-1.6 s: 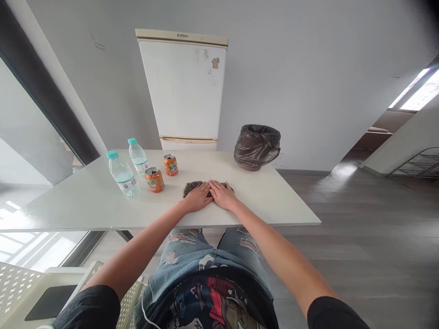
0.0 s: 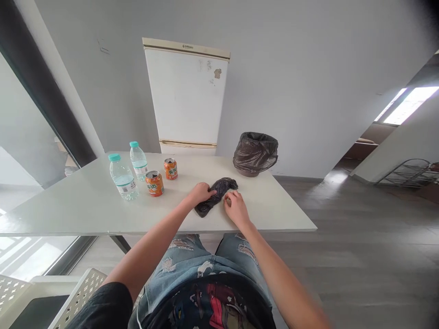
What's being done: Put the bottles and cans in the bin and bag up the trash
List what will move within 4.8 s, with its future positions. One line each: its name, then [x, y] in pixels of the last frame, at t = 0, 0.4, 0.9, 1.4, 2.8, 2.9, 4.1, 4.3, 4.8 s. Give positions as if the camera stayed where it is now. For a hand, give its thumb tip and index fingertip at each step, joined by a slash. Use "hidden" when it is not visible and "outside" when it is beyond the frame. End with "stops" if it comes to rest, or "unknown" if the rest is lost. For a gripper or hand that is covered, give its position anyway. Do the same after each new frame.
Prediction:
folded black plastic bag: [215, 196] [217, 191] [213, 194] [217, 191] [268, 207] [266, 201] [273, 205] stops
small mauve trash bin: [253, 160] [253, 160] [253, 160] [253, 160] [253, 160] [253, 160] [249, 159] [252, 159] [218, 175]
black bin liner bag: [256, 153] [256, 153] [256, 153] [256, 153] [256, 153] [256, 153] [248, 153] [252, 154] [218, 169]
left hand: [215, 193]/[209, 195] [218, 184]/[213, 181] [212, 194]/[216, 185] [219, 196]/[217, 188] [201, 203]/[203, 203] stops
right hand: [225, 200]/[223, 201] [222, 184]/[228, 177] [214, 195]/[214, 182] [222, 185]/[224, 185] [271, 214]/[264, 199] [265, 209]/[262, 198] [257, 149]/[257, 137] [254, 145]/[251, 141] [224, 154]/[217, 152]

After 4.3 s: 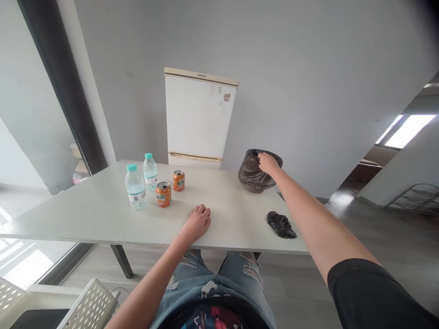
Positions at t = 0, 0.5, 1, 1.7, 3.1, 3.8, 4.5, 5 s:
small mauve trash bin: [257, 175] [226, 190] [218, 189] stops
black bin liner bag: [257, 171] [226, 184] [227, 177] stops
clear water bottle with teal cap: [135, 188] [135, 188] [135, 188] [135, 188] [234, 160] [235, 167] stops
clear water bottle with teal cap: [150, 172] [150, 172] [150, 172] [150, 172] [150, 172] [150, 172] [191, 161] [220, 153]
left hand: [207, 219]/[209, 219] [207, 219]/[209, 218] [207, 219]/[209, 218] [144, 178]/[128, 168] [238, 155]/[233, 150] [204, 143]/[198, 142] unknown
right hand: [260, 162]/[257, 158] [233, 170]/[226, 167] [257, 174]/[250, 172] [243, 206]/[241, 207] stops

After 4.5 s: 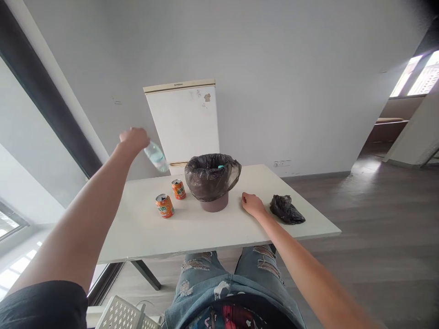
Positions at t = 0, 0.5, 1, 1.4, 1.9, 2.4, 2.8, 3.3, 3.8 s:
clear water bottle with teal cap: [179, 170] [205, 155] hidden hidden hidden hidden hidden hidden hidden
orange soda can: [164, 206] [164, 206] [164, 206] [164, 206] [164, 206] [174, 148] hidden hidden hidden
orange soda can: [178, 189] [178, 189] [178, 189] [178, 189] [178, 189] [178, 189] [178, 189] [181, 189] [180, 149]

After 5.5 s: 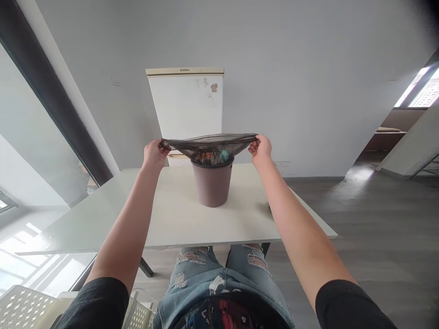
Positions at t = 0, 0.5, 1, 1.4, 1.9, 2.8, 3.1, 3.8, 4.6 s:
black bin liner bag: [211, 149] [214, 155] [211, 145] [213, 137] [212, 143] [212, 148] [211, 151] [210, 154] [213, 146]
left hand: [163, 140]/[159, 142] [184, 172]/[181, 169] [178, 126]/[180, 134] [198, 125]/[203, 129] [213, 134]/[213, 134] [210, 142]/[205, 150] [211, 140]/[203, 148] [196, 144]/[197, 146] [202, 144]/[204, 145]
right hand: [254, 136]/[258, 140] [242, 163]/[240, 163] [245, 134]/[242, 142] [233, 125]/[233, 131] [216, 134]/[217, 136] [219, 142]/[215, 148] [209, 145]/[212, 149] [225, 150]/[233, 151] [218, 136]/[216, 142]

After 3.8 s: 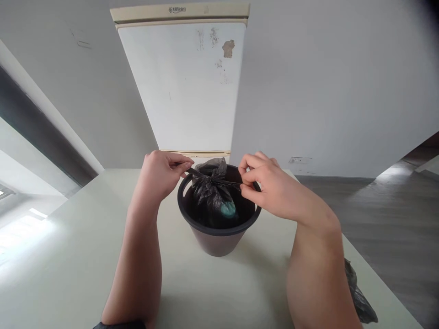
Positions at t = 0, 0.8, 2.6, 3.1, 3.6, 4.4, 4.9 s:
folded black plastic bag: [358, 292] [358, 292] [358, 292] [326, 289] [327, 193] [211, 160] [216, 152]
small mauve trash bin: [219, 219] [210, 221] [210, 203] [211, 203] [215, 215] stops
black bin liner bag: [215, 194] [215, 180] [335, 248] [349, 247] stops
left hand: [190, 165]/[192, 166] [201, 162]/[206, 159] [197, 178]/[198, 167] [191, 178]/[198, 157] [233, 182]/[232, 165] [140, 127]/[149, 135] [158, 131]/[154, 129]
right hand: [245, 185]/[265, 196] [235, 161]/[230, 175] [356, 254]/[359, 246] [333, 290]/[335, 289] [305, 178]/[296, 176] [281, 132]/[297, 146] [254, 148]/[251, 157]

